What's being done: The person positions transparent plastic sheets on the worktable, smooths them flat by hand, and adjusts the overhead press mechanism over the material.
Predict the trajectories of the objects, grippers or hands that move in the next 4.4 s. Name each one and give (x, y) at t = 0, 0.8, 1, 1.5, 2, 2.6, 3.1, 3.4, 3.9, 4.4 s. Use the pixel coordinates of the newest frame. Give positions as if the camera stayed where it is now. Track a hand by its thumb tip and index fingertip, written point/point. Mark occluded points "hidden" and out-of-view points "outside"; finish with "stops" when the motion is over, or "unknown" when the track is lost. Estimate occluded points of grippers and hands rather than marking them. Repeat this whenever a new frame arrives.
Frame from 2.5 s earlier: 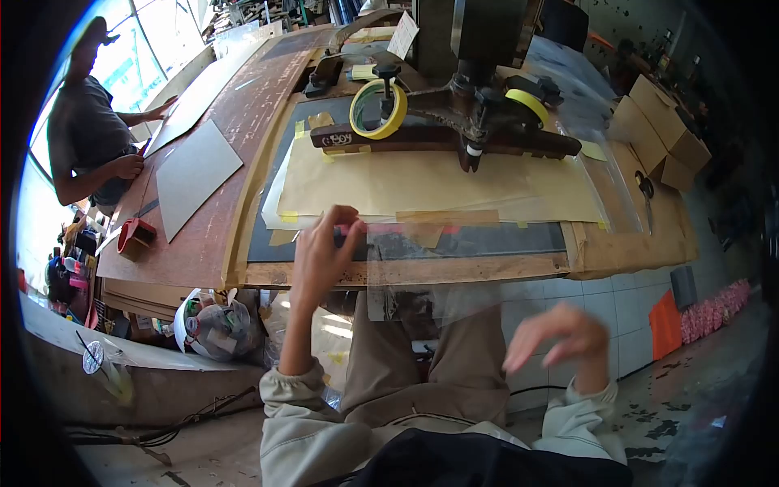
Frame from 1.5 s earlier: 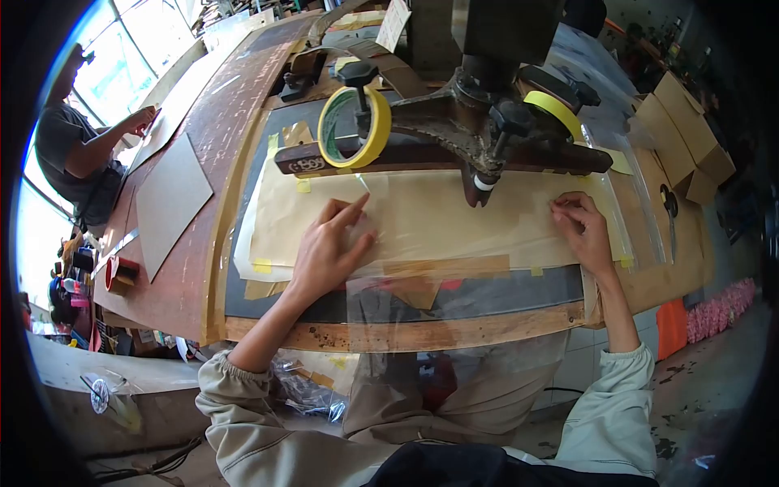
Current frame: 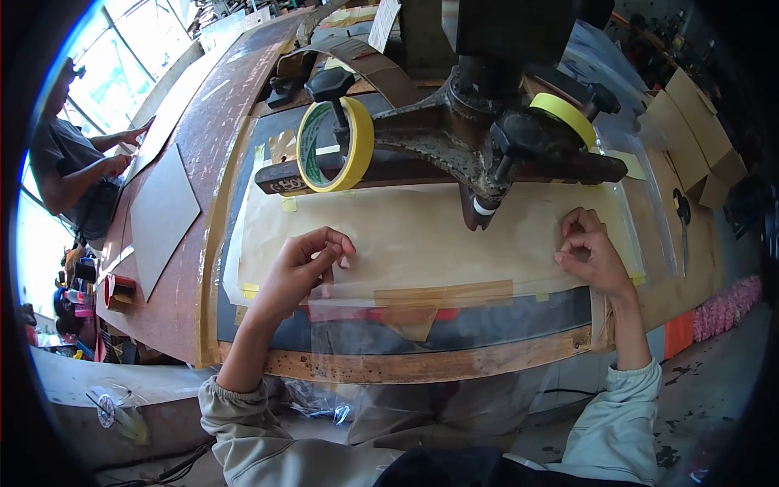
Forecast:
transparent plastic sheet: (456, 310) (402, 390) (404, 402) (410, 427) (415, 447) (472, 344) (443, 340) (467, 330) (464, 312) (467, 324)
left hand: (343, 250)/(354, 256) (371, 377)/(352, 325) (426, 391)/(417, 364) (362, 359)/(352, 345) (325, 464)/(336, 457) (385, 412)/(352, 351) (329, 388)/(305, 323) (381, 306)/(380, 238) (371, 269)/(376, 229) (350, 272)/(377, 258)
right hand: (558, 261)/(568, 263) (480, 407)/(479, 345) (438, 393)/(437, 372) (448, 383)/(441, 369) (472, 405)/(464, 363) (669, 273)/(612, 239) (560, 263)/(563, 235) (549, 237)/(555, 227) (556, 248)/(552, 225) (554, 269)/(544, 244)

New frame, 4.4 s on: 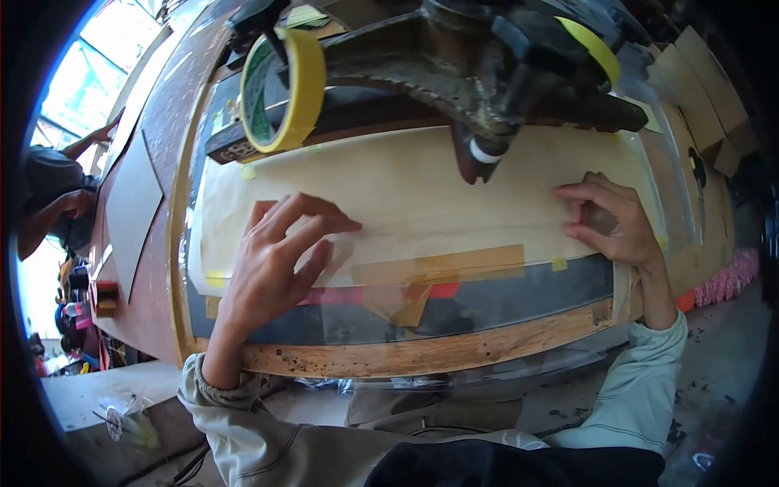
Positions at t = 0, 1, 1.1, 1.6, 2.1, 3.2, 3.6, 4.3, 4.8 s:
transparent plastic sheet: (469, 304) (487, 305) (489, 305) (464, 285) (463, 253) (456, 250) (452, 249) (459, 255) (449, 247)
left hand: (319, 247)/(350, 227) (364, 310)/(366, 231) (362, 308)/(364, 229) (366, 255)/(336, 200) (346, 225)/(333, 176) (344, 209)/(329, 160) (350, 212)/(330, 162) (351, 245)/(330, 180) (352, 244)/(327, 176)
right hand: (571, 231)/(560, 201) (571, 281)/(583, 235) (569, 287)/(586, 239) (565, 232)/(571, 185) (558, 196)/(562, 159) (565, 183)/(564, 149) (569, 182)/(570, 154) (563, 188)/(564, 167) (572, 184)/(564, 148)

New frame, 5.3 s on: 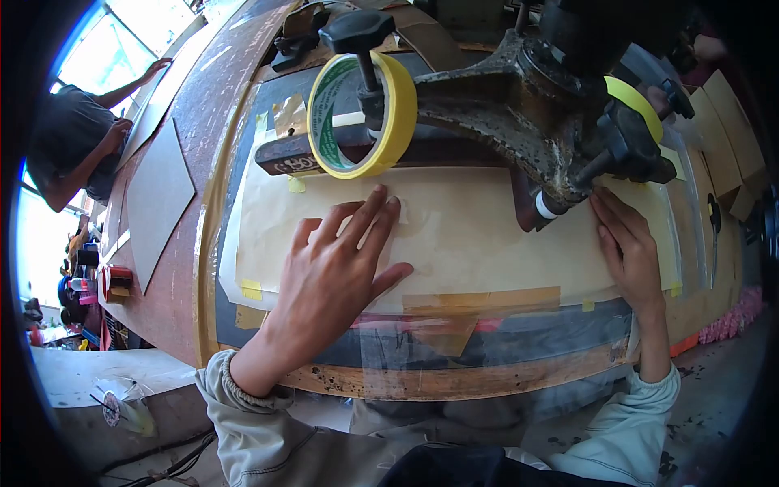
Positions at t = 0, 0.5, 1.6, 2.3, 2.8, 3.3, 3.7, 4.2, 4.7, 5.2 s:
transparent plastic sheet: (493, 282) (497, 283) (491, 282) (494, 281) (495, 282) (494, 278) (495, 278) (495, 278) (496, 277) (506, 354)
left hand: (400, 270)/(391, 203) (401, 267)/(391, 199) (403, 259)/(391, 192) (403, 256)/(391, 188) (403, 253)/(391, 186) (402, 253)/(390, 186) (402, 252)/(386, 188) (401, 255)/(388, 190) (402, 252)/(389, 190) (384, 312)/(366, 260)
right hand: (605, 228)/(598, 195) (595, 240)/(596, 204) (597, 230)/(596, 193) (599, 230)/(596, 194) (598, 228)/(595, 192) (600, 226)/(594, 189) (600, 226)/(594, 190) (600, 227)/(595, 190) (598, 229)/(595, 193) (654, 281)/(640, 251)

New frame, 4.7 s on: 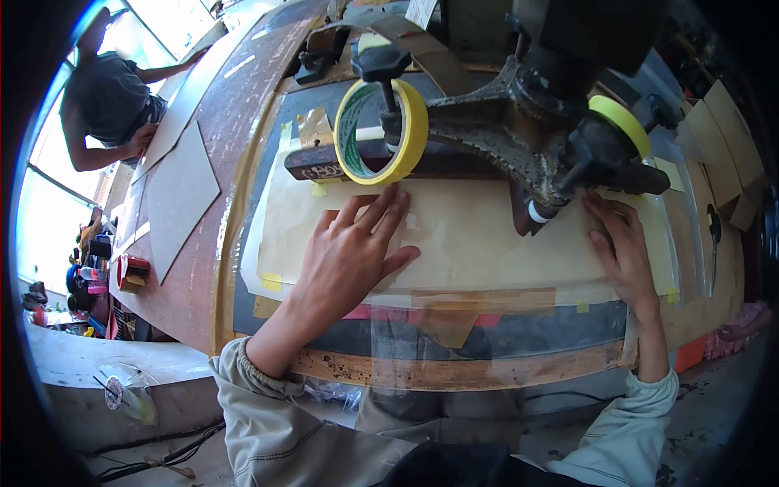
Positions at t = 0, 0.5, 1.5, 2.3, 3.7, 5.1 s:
transparent plastic sheet: (497, 278) (504, 347) (511, 340) (512, 341) (505, 337) (483, 354)
left hand: (412, 253)/(403, 197) (395, 303)/(381, 254) (434, 363)/(433, 342) (433, 364)/(434, 342) (437, 362)/(431, 338) (430, 365)/(421, 329)
right hand: (593, 236)/(590, 203) (643, 280)/(631, 254) (550, 328)/(578, 297) (553, 329)/(578, 298) (553, 328)/(578, 296) (514, 386)/(541, 345)

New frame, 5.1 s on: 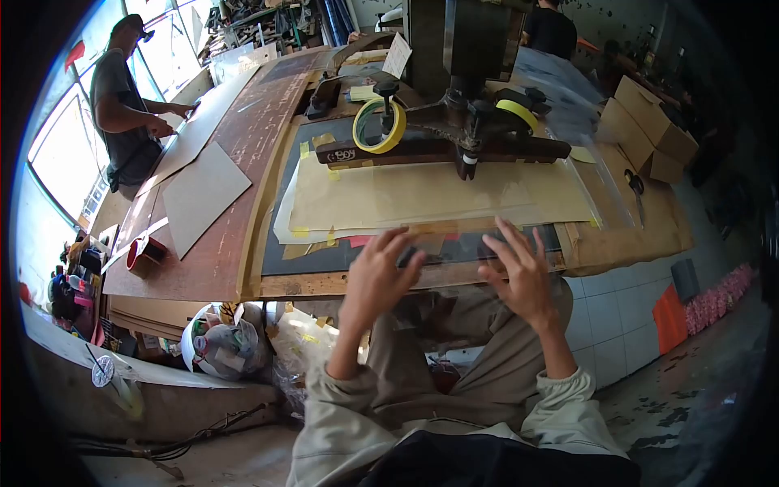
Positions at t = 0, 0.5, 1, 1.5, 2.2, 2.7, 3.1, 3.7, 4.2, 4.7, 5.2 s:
transparent plastic sheet: (453, 243) (456, 233) (453, 237) (448, 238) (449, 268) (441, 263) (433, 247) (435, 239) (432, 229) (434, 233) (433, 275)
yellow tape roll with green-printed core: (379, 127) (379, 127) (379, 127) (379, 127) (379, 127) (379, 127) (380, 129) (332, 89) (271, 98) (300, 90) (300, 90)
left hand: (420, 255)/(411, 234) (390, 207)/(391, 182) (389, 210)/(393, 182) (381, 208)/(385, 183) (374, 235)/(379, 208) (370, 227)/(366, 196) (369, 161)/(367, 145) (320, 114)/(313, 100) (260, 102)/(258, 95) (273, 126)/(265, 126) (376, 263)/(354, 233)
right hand: (480, 266)/(490, 238) (502, 194)/(503, 176) (500, 194)/(501, 176) (494, 195)/(497, 177) (496, 223)/(498, 197) (498, 222)/(499, 198) (499, 222)/(500, 199) (498, 221)/(500, 197) (499, 223)/(501, 198) (498, 223)/(500, 198) (503, 276)/(506, 243)

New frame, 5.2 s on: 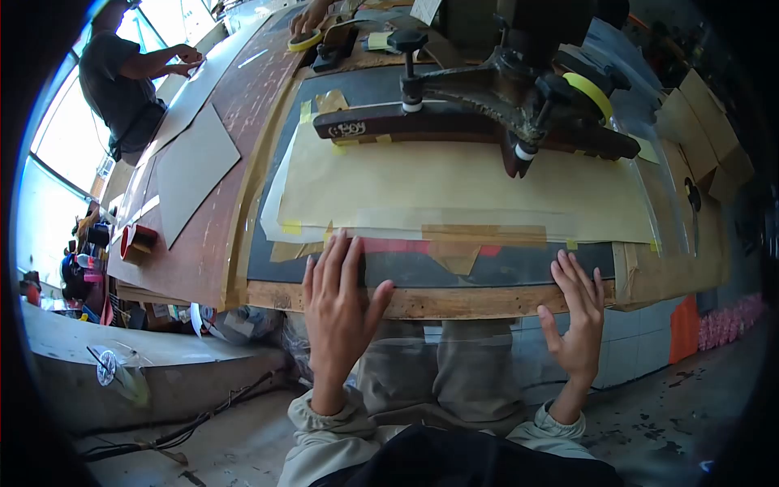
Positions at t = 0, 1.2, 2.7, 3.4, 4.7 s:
transparent plastic sheet: (456, 304) (503, 268) (476, 363) (480, 353) (482, 292)
transparent plastic piece: hidden (497, 143) (676, 132) (651, 123) hidden
left hand: (383, 282)/(356, 240) (394, 320)/(344, 297) (401, 360)/(400, 349) (411, 353)/(412, 350) (361, 241)/(375, 246)
right hand: (543, 309)/(554, 268) (641, 168)/(628, 173) (704, 163)/(701, 157) (677, 136)/(674, 137) (605, 299)/(590, 307)

